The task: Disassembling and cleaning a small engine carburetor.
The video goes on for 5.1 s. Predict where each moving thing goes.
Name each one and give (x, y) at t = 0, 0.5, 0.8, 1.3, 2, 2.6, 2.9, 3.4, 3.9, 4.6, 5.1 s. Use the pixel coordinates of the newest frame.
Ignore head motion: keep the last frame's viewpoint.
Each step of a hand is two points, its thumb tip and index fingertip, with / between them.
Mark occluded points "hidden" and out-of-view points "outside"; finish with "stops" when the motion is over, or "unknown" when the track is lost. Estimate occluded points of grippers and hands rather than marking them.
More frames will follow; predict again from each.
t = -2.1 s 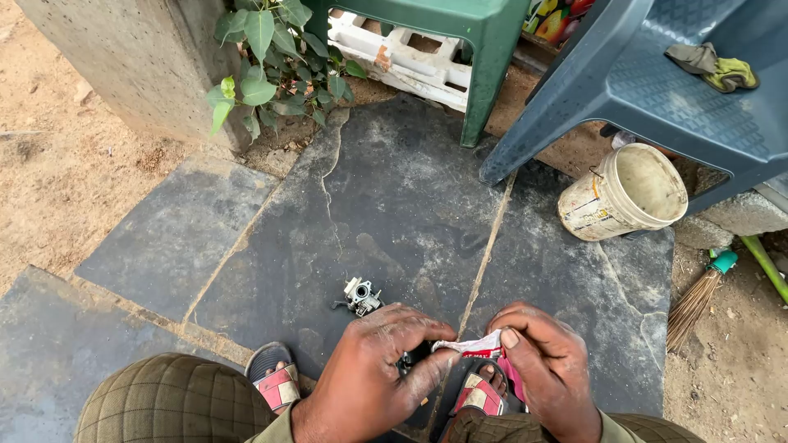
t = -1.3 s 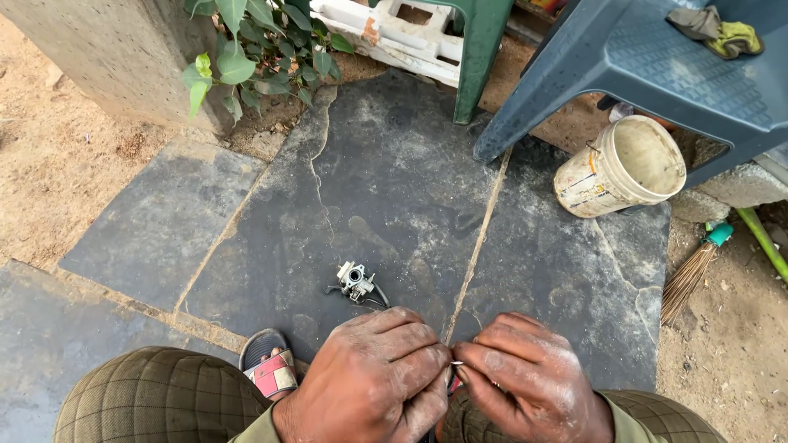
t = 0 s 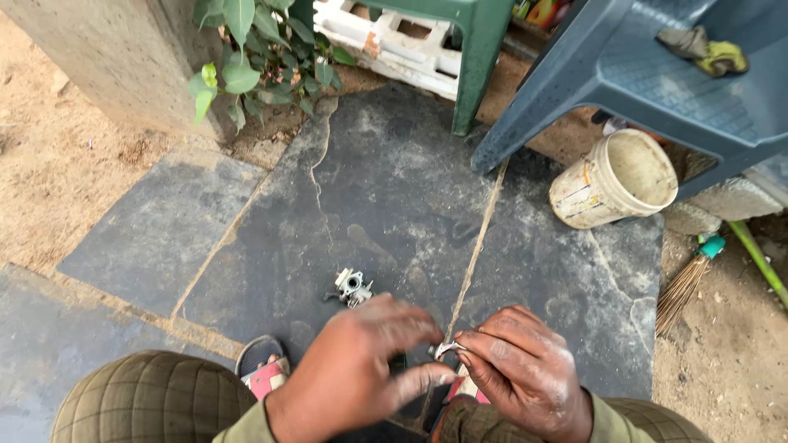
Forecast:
small red and white squeeze tube: (448, 348) (460, 349) (458, 349) (451, 357) (461, 370) (460, 360) (453, 358) (465, 381) (465, 383) (450, 344) (453, 355)
round metal carburetor float bowl: (396, 365) (413, 390) (417, 395) hidden hidden (416, 368) (421, 378) (431, 397) (442, 416) (422, 380) (428, 386)
left hand: (447, 378)/(435, 340) (442, 349)/(445, 348) (439, 343)/(451, 346) (446, 377)/(442, 344) (449, 385)/(449, 360) (450, 372)/(451, 353) (426, 372)/(439, 337) (461, 404)/(455, 372) (464, 401)/(456, 375) (448, 357)/(445, 341) (447, 368)/(447, 351)
right hand: (457, 352)/(463, 335) (458, 359)/(456, 344) (465, 355)/(465, 336) (459, 366)/(458, 351) (464, 369)/(465, 356) (463, 366)/(463, 358) (465, 370)/(461, 347) (478, 384)/(477, 374) (479, 382)/(476, 377) (463, 350)/(459, 342) (468, 359)/(466, 354)

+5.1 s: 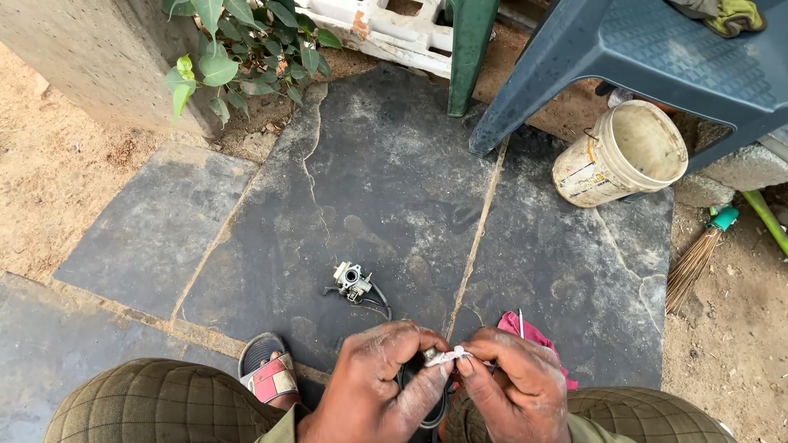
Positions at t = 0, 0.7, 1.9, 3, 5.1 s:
small red and white squeeze tube: (447, 357) (442, 337) (433, 332) (388, 252) (388, 252)
round metal carburetor float bowl: (422, 390) (418, 392) (405, 393) (402, 340) (449, 432)
left hand: (441, 370)/(441, 351) (437, 356)/(436, 350) (405, 309)/(425, 343) (367, 298)/(365, 235) (419, 366)/(480, 410)
right hand: (465, 356)/(463, 351) (463, 346)/(447, 334) (458, 353)/(438, 331) (496, 308)/(522, 230) (717, 440)/(745, 415)

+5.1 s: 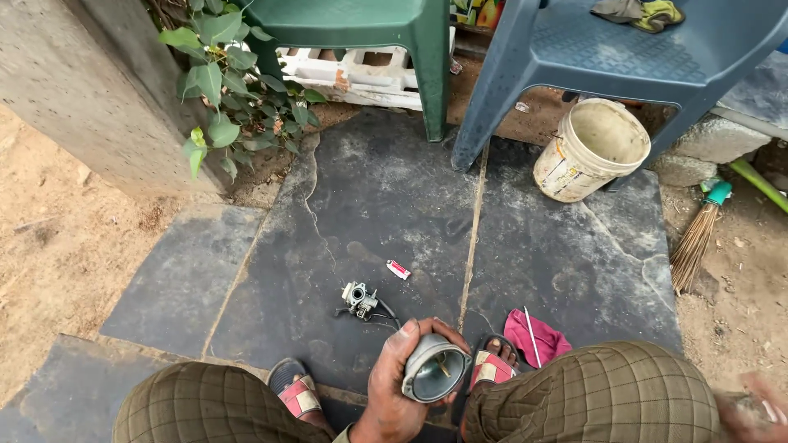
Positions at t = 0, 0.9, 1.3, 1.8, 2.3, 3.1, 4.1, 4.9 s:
round metal carburetor float bowl: (436, 370) (407, 298) (383, 293) (379, 291) (378, 292) (377, 285) (383, 284) (376, 276)
left hand: (405, 319)/(462, 352) (343, 263)/(421, 268) (321, 262)/(409, 291) (324, 263)/(397, 303) (322, 262)/(398, 299) (326, 258)/(390, 296) (336, 257)/(393, 293) (328, 260)/(389, 277)
right hand: (748, 405)/(770, 375) (486, 349)/(477, 277) (481, 338)/(446, 281) (462, 329)/(431, 279) (454, 329)/(427, 281) (456, 331)/(428, 276) (496, 333)/(444, 262) (453, 376)/(438, 281)

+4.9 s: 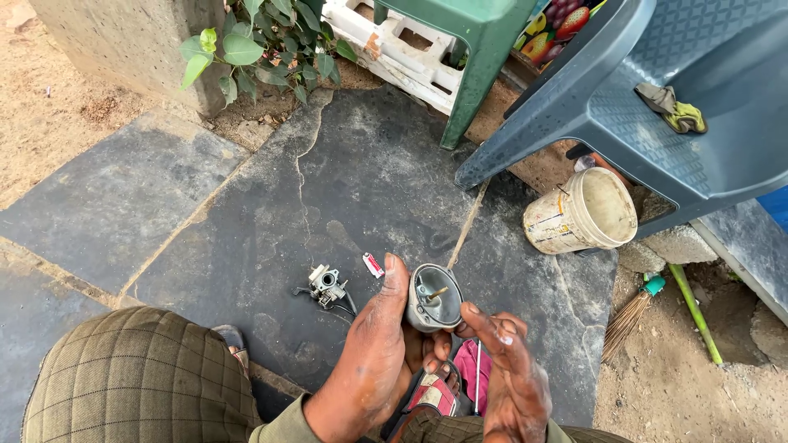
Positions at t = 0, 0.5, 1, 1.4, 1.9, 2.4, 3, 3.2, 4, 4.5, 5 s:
round metal carburetor float bowl: (435, 298) (445, 302) (447, 301) (448, 300) (449, 304) (447, 294) (448, 296) (447, 295) (458, 301) stops
left hand: (384, 260)/(447, 303) (397, 267)/(451, 292) (402, 269)/(455, 290) (405, 271)/(452, 280) (411, 273)/(455, 292) (407, 275)/(445, 280) (426, 291)/(436, 266) (424, 289)/(436, 269) (433, 294)/(442, 271) (432, 294)/(441, 269) (445, 308)/(438, 271)
right hand: (503, 438)/(506, 328) (583, 404)/(490, 300) (554, 397)/(476, 298) (538, 403)/(478, 302) (575, 424)/(513, 305) (564, 423)/(509, 308) (527, 422)/(502, 311) (528, 430)/(524, 349) (556, 381)/(488, 301) (534, 398)/(491, 309) (531, 404)/(486, 308)

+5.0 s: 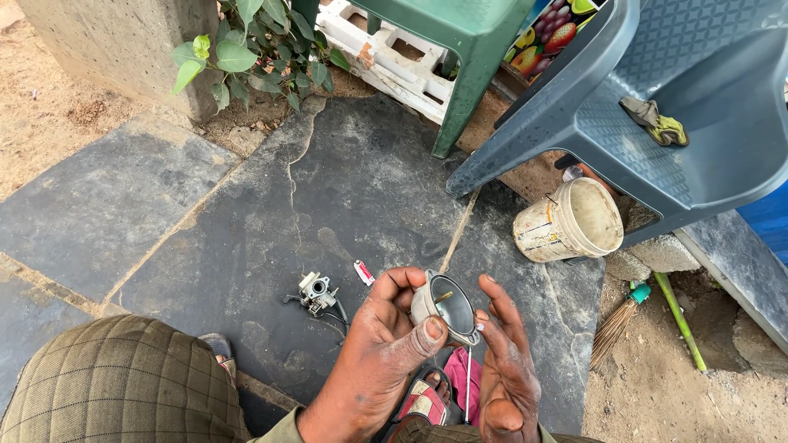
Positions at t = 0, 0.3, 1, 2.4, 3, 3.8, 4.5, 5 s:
round metal carburetor float bowl: (446, 310) (445, 309) (439, 311) (445, 316) (446, 318) (446, 335) (443, 332) (440, 332)
left hand: (436, 317)/(428, 280) (445, 329)/(427, 279) (451, 338)/(419, 282) (459, 349)/(431, 288) (456, 351)/(431, 288) (484, 397)/(416, 316) (479, 393)/(412, 315) (473, 385)/(414, 321)
right hand: (518, 412)/(476, 317) (514, 408)/(475, 317) (516, 422)/(474, 326) (570, 423)/(490, 342) (531, 426)/(478, 342) (518, 421)/(477, 328) (509, 431)/(481, 337) (495, 440)/(476, 344)

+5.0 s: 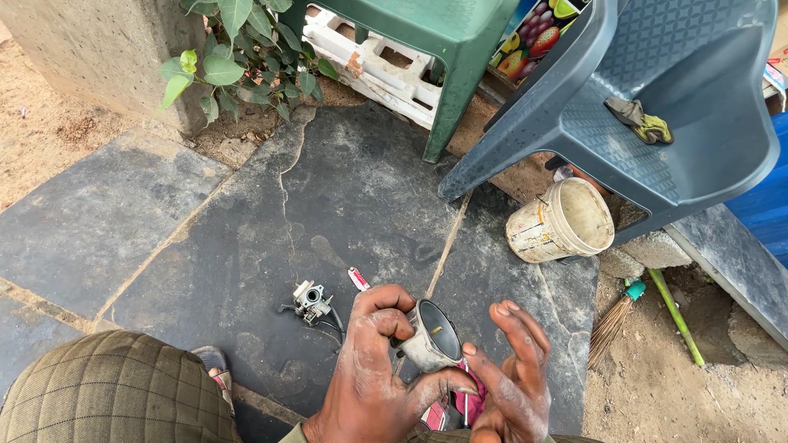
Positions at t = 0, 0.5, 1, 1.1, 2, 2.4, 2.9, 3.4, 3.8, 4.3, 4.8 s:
round metal carburetor float bowl: (430, 336) (433, 340) (435, 347) (436, 348) (427, 337) (428, 336) (443, 344) (451, 331) (447, 341) (440, 338) (440, 336)
left hand: (465, 388)/(403, 327) (464, 394)/(405, 334) (466, 403)/(405, 337) (465, 407)/(407, 340) (462, 392)/(398, 329) (453, 382)/(401, 329) (468, 386)/(414, 328) (453, 368)/(404, 332) (451, 380)/(399, 334) stops
right hand: (486, 442)/(466, 346) (490, 430)/(460, 331) outside/(511, 338) (504, 430)/(496, 338) (480, 432)/(501, 365) (442, 418)/(473, 366) (575, 388)/(489, 284) (567, 417)/(516, 320) (509, 438)/(488, 343) (476, 421)/(475, 346) (525, 421)/(509, 322)

